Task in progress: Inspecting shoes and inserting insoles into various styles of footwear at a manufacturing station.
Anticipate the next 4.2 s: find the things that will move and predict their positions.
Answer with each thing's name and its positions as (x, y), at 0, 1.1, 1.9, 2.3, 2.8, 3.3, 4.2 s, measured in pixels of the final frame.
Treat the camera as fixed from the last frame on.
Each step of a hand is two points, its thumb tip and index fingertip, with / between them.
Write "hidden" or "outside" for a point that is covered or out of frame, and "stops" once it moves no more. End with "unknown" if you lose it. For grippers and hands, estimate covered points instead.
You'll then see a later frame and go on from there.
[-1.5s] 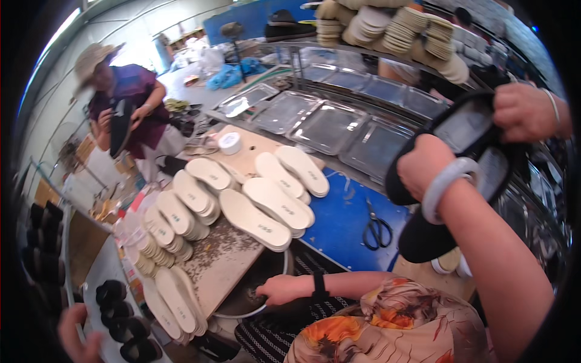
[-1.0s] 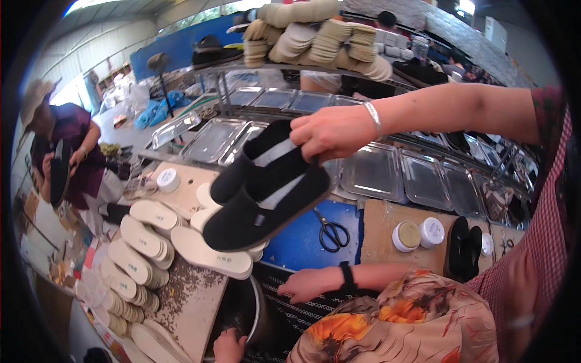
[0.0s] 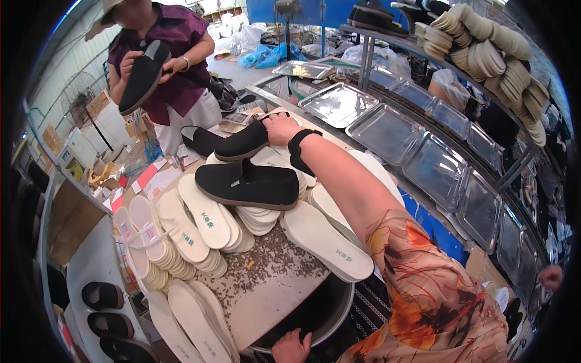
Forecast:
pair of black slip-on shoes: (247, 165) (244, 168) (178, 161) (187, 153) stops
pair of black slip-on shoes: hidden hidden hidden hidden (506, 227) (506, 227) (498, 207)
white insole with green print: (327, 240) (327, 240) (327, 240) (327, 240) (316, 263) (312, 255) (339, 231)
left hand: (311, 333)/(301, 330) (306, 333)/(297, 328) (315, 337)/(306, 330) (306, 333)/(299, 327) (292, 310)/(280, 298) (305, 257)/(301, 253) (342, 318)/(338, 307)
right hand: (271, 134)/(268, 124) (272, 159)/(263, 154) (178, 151)/(178, 149) (218, 184)/(214, 177) (498, 242)/(494, 239) (429, 273)/(421, 271) (484, 195)/(480, 195)

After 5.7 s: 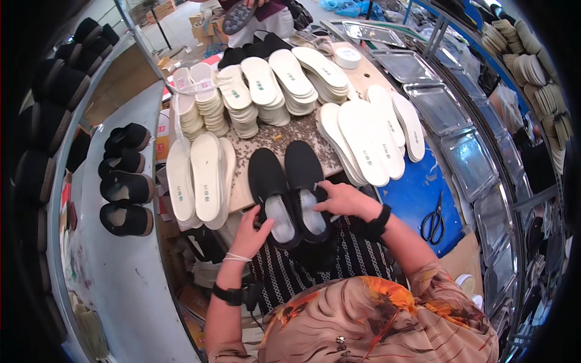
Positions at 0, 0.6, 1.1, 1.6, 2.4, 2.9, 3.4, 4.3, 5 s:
pair of black slip-on shoes: (289, 192) (287, 185) (287, 185) (287, 185) (287, 185) (287, 185) (287, 185) (283, 203) (86, 250)
white insole with green print: (207, 177) (213, 172) (231, 126) (278, 172) (327, 223) (320, 228) (312, 221) (310, 226) hidden
white insole with green print: (180, 180) (186, 176) (176, 167) (299, 194) (268, 227) (290, 229) (278, 223) hidden hidden
left hand: (271, 222)/(257, 208) (193, 213)/(189, 202) (166, 198)/(162, 182) (300, 234)/(285, 203) (276, 221)/(269, 225) (284, 207)/(284, 209) (278, 208)/(275, 201) (286, 212)/(279, 220) (97, 222)/(94, 218)
right hand: (316, 208)/(322, 188) (215, 217)/(213, 205) (274, 134)/(266, 127) (316, 231)/(319, 199) (321, 221)/(326, 229) (304, 211)/(307, 211) (304, 202)/(305, 204) (321, 215)/(318, 211) (295, 236)/(291, 232)

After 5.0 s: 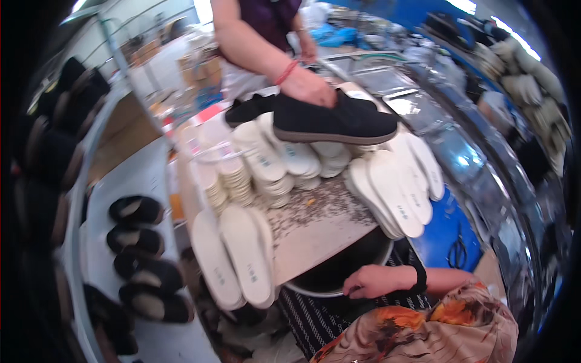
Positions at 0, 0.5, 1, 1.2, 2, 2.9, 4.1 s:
pair of black slip-on shoes: (109, 318) (102, 288) (111, 298) (111, 298) (111, 298) (111, 298) hidden
pair of black slip-on shoes: (153, 286) (153, 286) (147, 276) (109, 248) (123, 299) stops
pair of black slip-on shoes: (334, 118) (334, 118) (334, 118) (334, 118) (359, 135) (390, 268) (336, 242)
left hand: (117, 288)/(112, 283) (117, 298)/(114, 291) (154, 277)/(143, 276) (109, 243)/(96, 243) (271, 256)/(264, 237) (316, 301)/(306, 279) (380, 280)/(364, 270)
right hand: (355, 296)/(349, 292) (377, 197)/(371, 188) (354, 236)/(344, 228) (361, 244)/(355, 236) (354, 114)/(356, 122) (422, 265)/(412, 262) (379, 247)/(371, 231)

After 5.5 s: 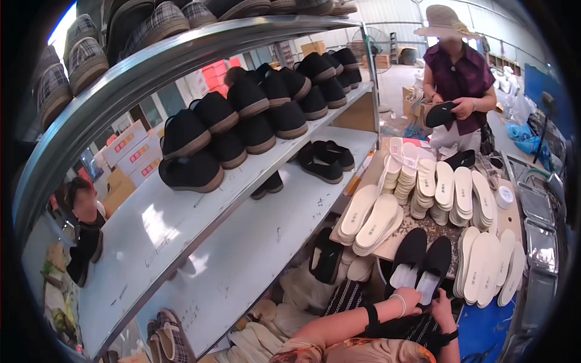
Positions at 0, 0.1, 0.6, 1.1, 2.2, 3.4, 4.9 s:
pair of black slip-on shoes: (420, 265) (420, 265) (415, 277) (161, 317) (152, 165) (160, 180) hidden
left hand: (419, 312)/(413, 301) (417, 311)/(412, 300) (428, 295)/(415, 284) outside/(95, 326) (159, 158)/(153, 160) (356, 319)/(360, 304) (408, 305)/(400, 298)
right hand: (433, 303)/(439, 290) (432, 300)/(439, 288) (452, 296)/(460, 280) (399, 280)/(399, 264) (353, 285)/(355, 278) (385, 313)/(385, 301) unknown

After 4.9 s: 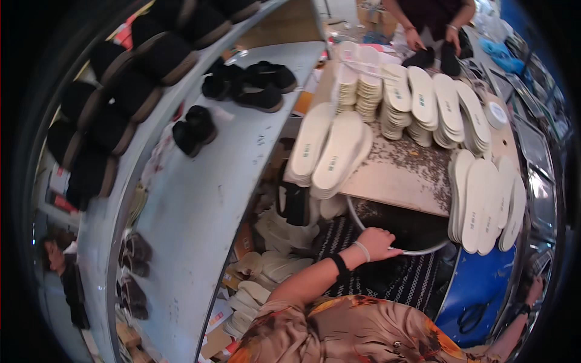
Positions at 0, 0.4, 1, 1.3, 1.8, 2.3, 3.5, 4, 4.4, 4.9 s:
pair of plaid slip-on shoes: hidden (537, 234) (386, 199) (393, 201) (389, 201) (392, 199) (321, 211) (341, 213) (344, 215) (169, 259)
black scissors: (472, 313) (472, 313) (472, 313) (479, 311) (483, 317) (459, 280) (456, 278) (477, 306) stops
left hand: (397, 250)/(386, 241) (424, 243)/(428, 230) (354, 210)/(350, 193) (391, 215)/(369, 199) (350, 194)/(341, 197) (389, 204)/(372, 201) (309, 215)/(324, 211) (317, 238)/(330, 230) (328, 211)/(345, 215) (160, 259)/(161, 255)
right hand: (536, 275)/(534, 276) (534, 267)/(535, 266) (407, 269)/(423, 244) (476, 317)/(477, 319) (480, 320)/(487, 316) (460, 268)/(451, 257) (461, 269)/(456, 262) (478, 305)/(488, 305) (430, 271)/(434, 251) (369, 254)/(366, 241)

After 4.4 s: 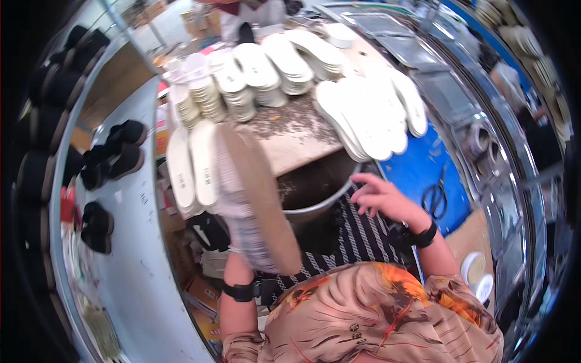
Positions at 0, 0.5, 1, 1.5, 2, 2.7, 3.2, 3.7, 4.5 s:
pair of plaid slip-on shoes: (254, 200) (154, 333) (150, 358) hidden hidden hidden hidden hidden hidden
pair of plaid slip-on shoes: (483, 150) hidden hidden hidden hidden hidden (487, 126) (492, 112) (301, 167)
left hand: (242, 206)/(259, 199) (150, 338)/(148, 334) (129, 362)/outside outside outside (180, 311)/(168, 297) (324, 211)/(319, 200) (328, 206)/(321, 197) (280, 171)/(273, 176)
right hand: (368, 198)/(362, 180) (302, 219)/(292, 211) (273, 251)/(264, 242) (290, 237)/(282, 228) (305, 229)/(298, 217) (304, 230)/(295, 219) (487, 136)/(494, 127) (498, 108)/(495, 114) (435, 191)/(444, 189)

